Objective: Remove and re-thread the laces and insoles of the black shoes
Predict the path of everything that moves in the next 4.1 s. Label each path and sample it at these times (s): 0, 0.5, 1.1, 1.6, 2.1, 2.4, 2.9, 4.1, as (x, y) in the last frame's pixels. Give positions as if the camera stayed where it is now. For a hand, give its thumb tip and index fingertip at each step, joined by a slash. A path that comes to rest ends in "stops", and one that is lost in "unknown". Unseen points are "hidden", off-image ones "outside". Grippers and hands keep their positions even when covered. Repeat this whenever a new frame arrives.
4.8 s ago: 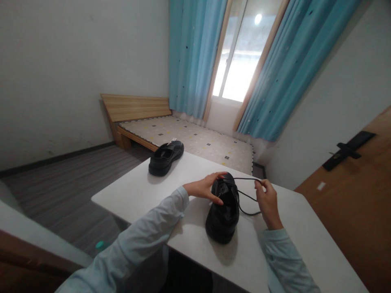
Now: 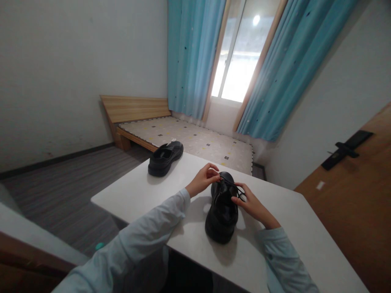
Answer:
black shoelace: (234, 187) (234, 187) (230, 183) (223, 176) (221, 174) (223, 172) (224, 187) (236, 187)
left hand: (222, 178)/(217, 172) (218, 183)/(219, 179) (207, 170)/(209, 170) (209, 161)/(207, 166) (207, 161)/(205, 164) (213, 165)/(215, 169) (224, 189)/(224, 188) (224, 178)/(226, 180)
right hand: (231, 197)/(233, 185) (231, 196)/(233, 184) (232, 196)/(233, 185) (232, 197)/(233, 185) (232, 196)/(233, 184) (232, 196)/(234, 178) (228, 196)/(226, 187) (236, 190)/(236, 188)

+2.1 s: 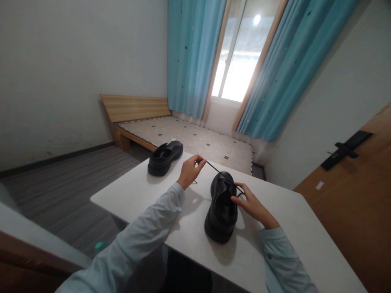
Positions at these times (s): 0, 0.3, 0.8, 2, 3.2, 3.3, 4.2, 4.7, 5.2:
black shoelace: (221, 173) (223, 172) (223, 187) (236, 186) (238, 191) (237, 191) (233, 184) (227, 181) (215, 171)
left hand: (206, 161)/(204, 164) (212, 165)/(214, 169) (223, 189)/(224, 187) (223, 177)/(225, 180) (218, 181)/(219, 179) (218, 181)/(218, 179) (215, 170)/(213, 170) (206, 179)/(207, 179) (204, 160)/(201, 162)
right hand: (231, 196)/(233, 184) (231, 196)/(233, 178) (228, 195)/(225, 187) (235, 189)/(235, 188) (243, 188)/(243, 187) (240, 185)/(242, 180) unknown

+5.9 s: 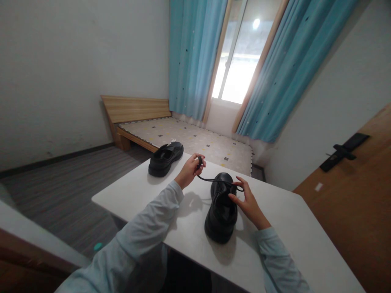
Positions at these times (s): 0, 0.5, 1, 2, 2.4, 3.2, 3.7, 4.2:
black shoelace: (209, 180) (207, 186) (212, 173) (203, 175) (196, 171) (186, 168) (181, 167) (179, 165)
left hand: (202, 159)/(203, 158) (217, 184)/(211, 184) (208, 163)/(208, 169) (199, 156)/(197, 164) (190, 151)/(191, 161) (203, 181)/(203, 180) (200, 174)/(197, 173) (201, 170)/(200, 168)
right hand: (230, 194)/(236, 177) (229, 193)/(236, 177) (230, 194)/(236, 177) (230, 194)/(234, 179) (230, 193)/(234, 179) (228, 193)/(230, 181) stops

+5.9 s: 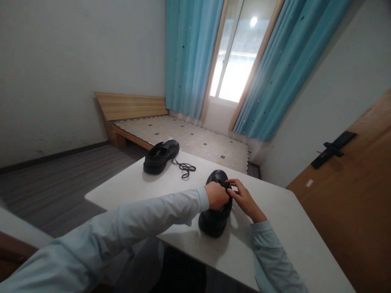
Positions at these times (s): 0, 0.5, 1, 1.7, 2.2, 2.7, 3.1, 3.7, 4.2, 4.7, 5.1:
black leather shoe: (216, 205) (215, 205) (216, 205) (217, 204) (218, 204) (216, 205) (216, 205) (216, 206) (215, 208) (212, 214) (212, 214)
dark gray insole: hidden hidden hidden hidden hidden (223, 216) (214, 213) (199, 225) (196, 189) (212, 189) (211, 188)

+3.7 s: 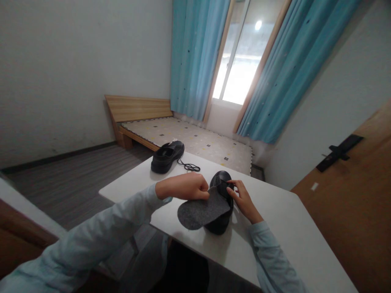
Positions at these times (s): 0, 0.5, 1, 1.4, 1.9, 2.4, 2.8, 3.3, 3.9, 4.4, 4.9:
black leather shoe: (219, 204) (217, 206) (215, 211) (215, 211) (217, 204) (216, 204) (216, 203) (218, 197) (211, 190) (198, 166) (186, 164)
dark gray insole: (204, 208) (202, 181) (215, 185) (214, 185) (195, 171) (184, 169) (183, 164) (183, 164) (183, 164) hidden hidden
left hand: (208, 195)/(196, 198) (211, 169)/(196, 173) (222, 179)/(210, 186) (215, 179)/(212, 181) (193, 167)/(192, 168) (182, 166)/(181, 166) (206, 175)/(204, 170) (220, 231)/(224, 211) (200, 203)/(212, 190) (187, 179)/(197, 169) (179, 177)/(186, 164)
right hand: (228, 188)/(227, 183) (230, 185)/(226, 182) (233, 182)/(232, 183) (233, 183)/(229, 180) (227, 188)/(226, 182) (226, 189)/(225, 183) (226, 187)/(225, 182) (228, 184)/(227, 178) (236, 183)/(234, 178) (238, 183)/(234, 180) (237, 184)/(233, 182)

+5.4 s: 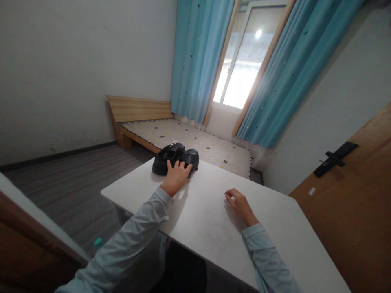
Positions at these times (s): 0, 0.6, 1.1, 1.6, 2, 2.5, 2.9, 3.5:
left hand: (189, 179)/(191, 166) (217, 196)/(221, 190) (212, 191)/(216, 189) (212, 190)/(215, 188) (213, 188)/(216, 187) (212, 185)/(215, 183) (212, 183)/(216, 183) (187, 175)/(190, 164)
right hand: (227, 195)/(225, 198) (226, 197)/(224, 199) (225, 198)/(223, 199) (226, 199)/(223, 199) (225, 198)/(223, 199) (225, 197)/(223, 198) (226, 199)/(222, 198) (230, 204)/(227, 202)

